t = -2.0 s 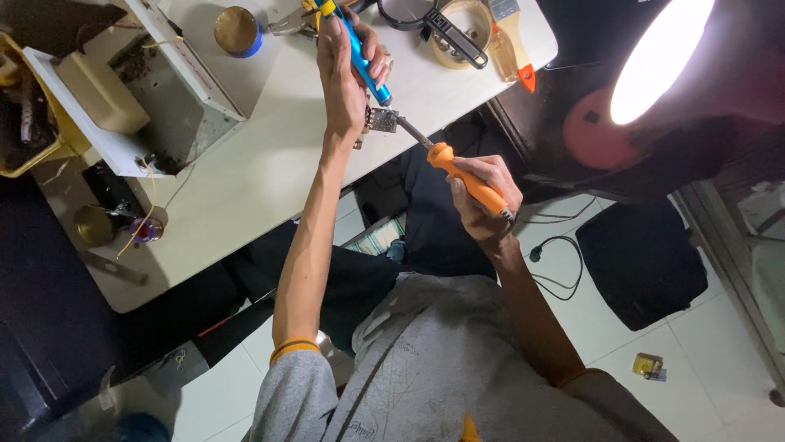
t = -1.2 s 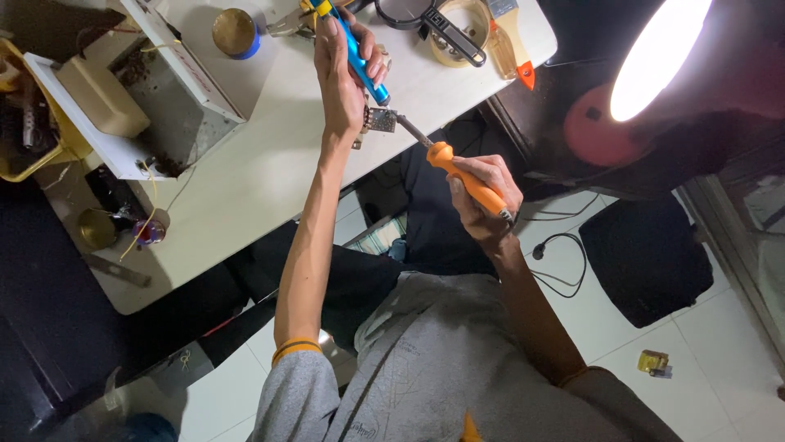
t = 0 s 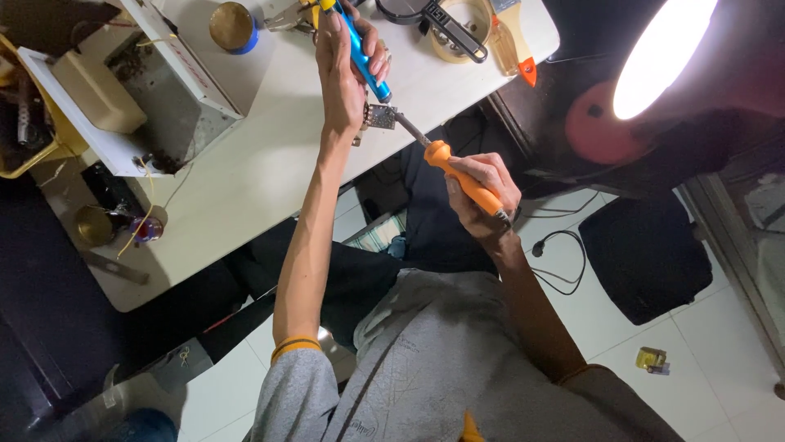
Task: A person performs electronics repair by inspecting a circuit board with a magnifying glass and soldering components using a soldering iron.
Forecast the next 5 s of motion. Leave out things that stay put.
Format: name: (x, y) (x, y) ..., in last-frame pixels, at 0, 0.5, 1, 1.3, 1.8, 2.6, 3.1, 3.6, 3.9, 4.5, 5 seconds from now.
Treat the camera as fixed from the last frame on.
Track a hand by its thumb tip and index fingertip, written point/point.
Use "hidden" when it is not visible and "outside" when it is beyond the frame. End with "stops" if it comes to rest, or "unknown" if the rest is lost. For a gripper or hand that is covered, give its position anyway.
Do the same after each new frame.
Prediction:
blue desoldering pump: (357, 48) (359, 48) (361, 49) (354, 44) (259, 116) (235, 168) (254, 158) (263, 141) (263, 144) (260, 174) (271, 197)
orange-handled soldering iron: (451, 166) (451, 167) (451, 168) (462, 170) (486, 188) (480, 195) (490, 189) (501, 181) (496, 180) (495, 13) outside
left hand: (338, 23)/(365, 48) (341, 25)/(366, 34) (345, 23)/(368, 33) (332, 25)/(361, 26) (193, 125)/(273, 139) (165, 168)/(246, 188) (181, 143)/(254, 179) (217, 127)/(257, 131) (224, 133)/(247, 133) (184, 154)/(252, 168) (203, 182)/(267, 179)
right hand: (449, 174)/(454, 162) (448, 174)/(452, 165) (448, 175)/(452, 165) (464, 179)/(468, 167) (494, 199)/(496, 184) (489, 201)/(495, 185) (490, 197)/(500, 185) (510, 193)/(510, 182) (501, 193)/(505, 178) (487, 19)/outside outside

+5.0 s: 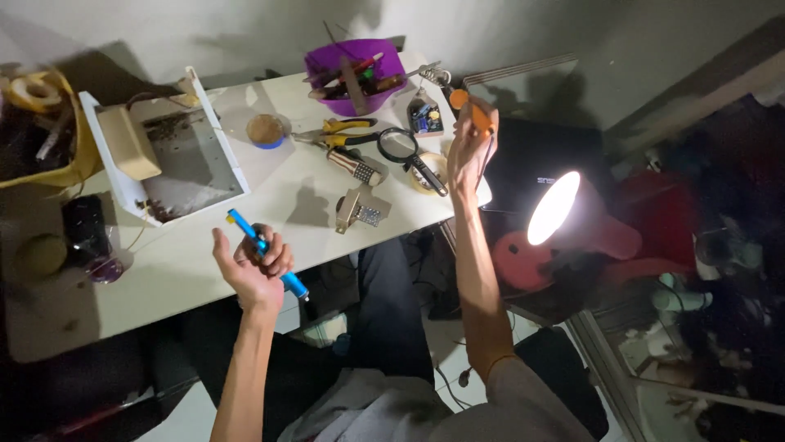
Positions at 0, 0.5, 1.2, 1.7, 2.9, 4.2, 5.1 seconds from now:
blue desoldering pump: (267, 254) (306, 236) (320, 229) (283, 253) (296, 243) (301, 243) (298, 233)
orange-handled soldering iron: (469, 107) (461, 88) (468, 98) hidden hidden hidden hidden
left hand: (215, 227)/(268, 239) (299, 219)/(305, 194) (288, 231)/(329, 256) (281, 244)/(319, 269) (286, 232)/(326, 241) (268, 230)/(301, 227) (271, 226)/(291, 244)
right hand: (474, 106)/(475, 95) (462, 85)/(446, 101) (333, 223)/(324, 207) (289, 253)/(277, 250) (306, 243)/(294, 247) (329, 229)/(310, 231) (300, 233)/(288, 225)

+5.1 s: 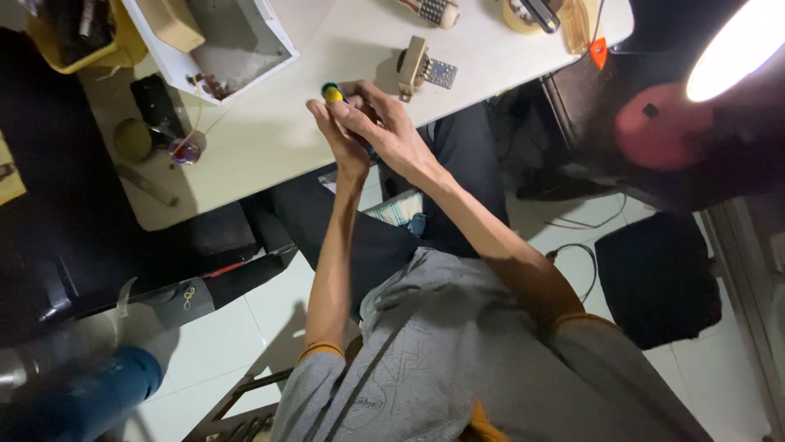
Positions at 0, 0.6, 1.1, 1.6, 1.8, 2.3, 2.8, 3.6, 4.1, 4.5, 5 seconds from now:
blue desoldering pump: (342, 107) (347, 93) (332, 101) (338, 105) (384, 145) (570, 118) (606, 112) (620, 110) (612, 120) (614, 117) (634, 98)
left hand: (311, 99)/(341, 121) (326, 120)/(353, 119) (312, 197)/(335, 178) (395, 142)/(415, 114) (456, 152)/(477, 124) (552, 115)/(560, 110) (605, 107)/(584, 127) (627, 114)/(607, 136) (609, 107)/(593, 146) (613, 118)/(622, 123) (636, 109)/(631, 123)
right hand: (338, 107)/(328, 97) (355, 101)/(338, 81) (350, 112)/(347, 90) (343, 113)/(343, 85) (392, 146)/(388, 108) (594, 104)/(577, 110) (623, 111)/(605, 102) (628, 114)/(613, 99) (634, 111)/(623, 110) (604, 124)/(612, 121) (642, 97)/(621, 122)

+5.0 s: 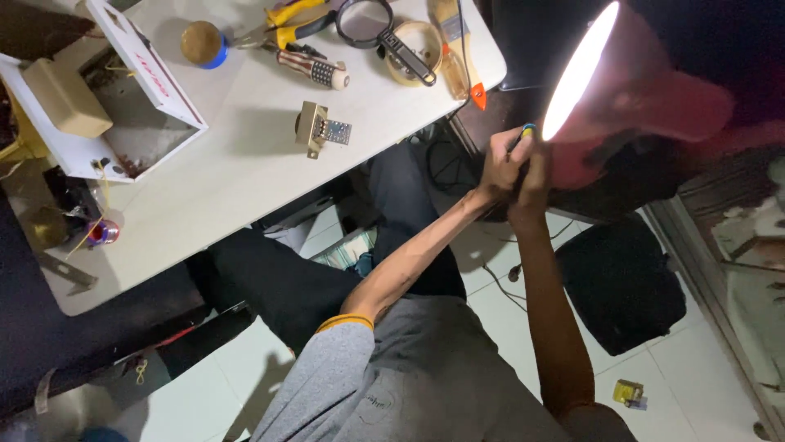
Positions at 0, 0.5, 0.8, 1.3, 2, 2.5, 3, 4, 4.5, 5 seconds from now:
blue desoldering pump: (527, 138) (527, 135) (514, 138) (444, 184) (397, 195) (383, 194) (384, 197) (369, 209) (313, 197) (285, 206)
left hand: (533, 146)/(533, 157) (521, 138)/(521, 156) (505, 137)/(511, 159) (453, 187)/(458, 170) (398, 202)/(412, 207) (385, 205)/(389, 214) (387, 211)/(386, 215) (373, 229)/(373, 206) (237, 177)/(276, 151) (225, 144)/(256, 166)
right hand: (531, 137)/(519, 160) (515, 153)/(517, 152) (515, 140)/(511, 145) (459, 137)/(447, 138) (408, 166)/(403, 156) (406, 175)/(398, 152) (407, 178)/(399, 161) (392, 201)/(380, 184) (370, 222)/(371, 210) (324, 247)/(314, 235)

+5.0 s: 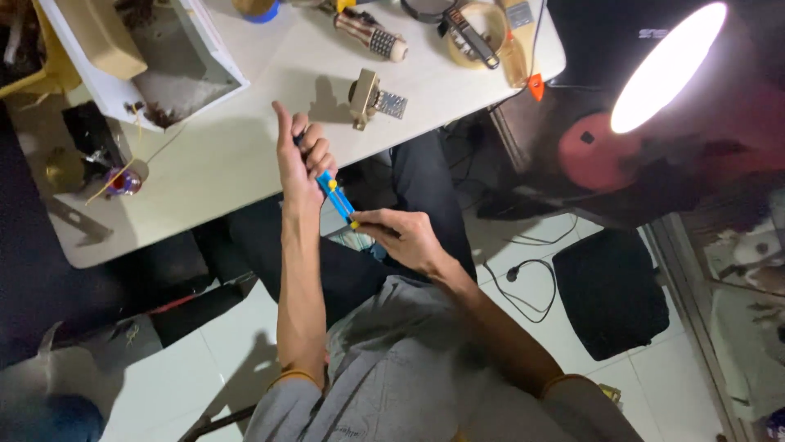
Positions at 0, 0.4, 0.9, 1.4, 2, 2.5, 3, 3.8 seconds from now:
blue desoldering pump: (326, 180) (327, 169) (330, 170) (327, 172) (324, 169) (338, 163) (305, 136) (287, 62)
left hand: (272, 108)/(299, 135) (282, 98)/(307, 111) (285, 99)/(308, 116) (280, 103)/(298, 127) (265, 107)/(295, 121) (271, 156)/(285, 159) (310, 152)/(330, 145) (286, 67)/(302, 36)
right hand: (363, 227)/(354, 214) (363, 219)/(358, 205) (354, 193)/(349, 186) (346, 190)/(343, 184) (341, 189)/(340, 177) (362, 161)/(360, 146) (413, 38)/(404, 26) outside

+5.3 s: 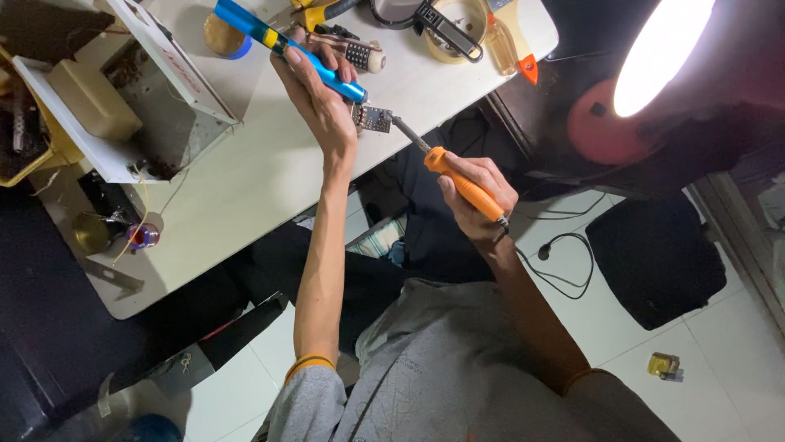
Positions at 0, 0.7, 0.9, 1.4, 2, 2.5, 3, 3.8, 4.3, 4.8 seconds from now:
blue desoldering pump: (292, 52) (294, 51) (294, 52) (294, 51) (294, 52) (303, 50) (329, 47) stops
left hand: (295, 55)/(310, 35) (298, 56)/(312, 36) (296, 54)/(314, 40) (295, 53)/(311, 36) (297, 55)/(311, 35) (304, 52)/(322, 39) (318, 40)/(336, 20) stops

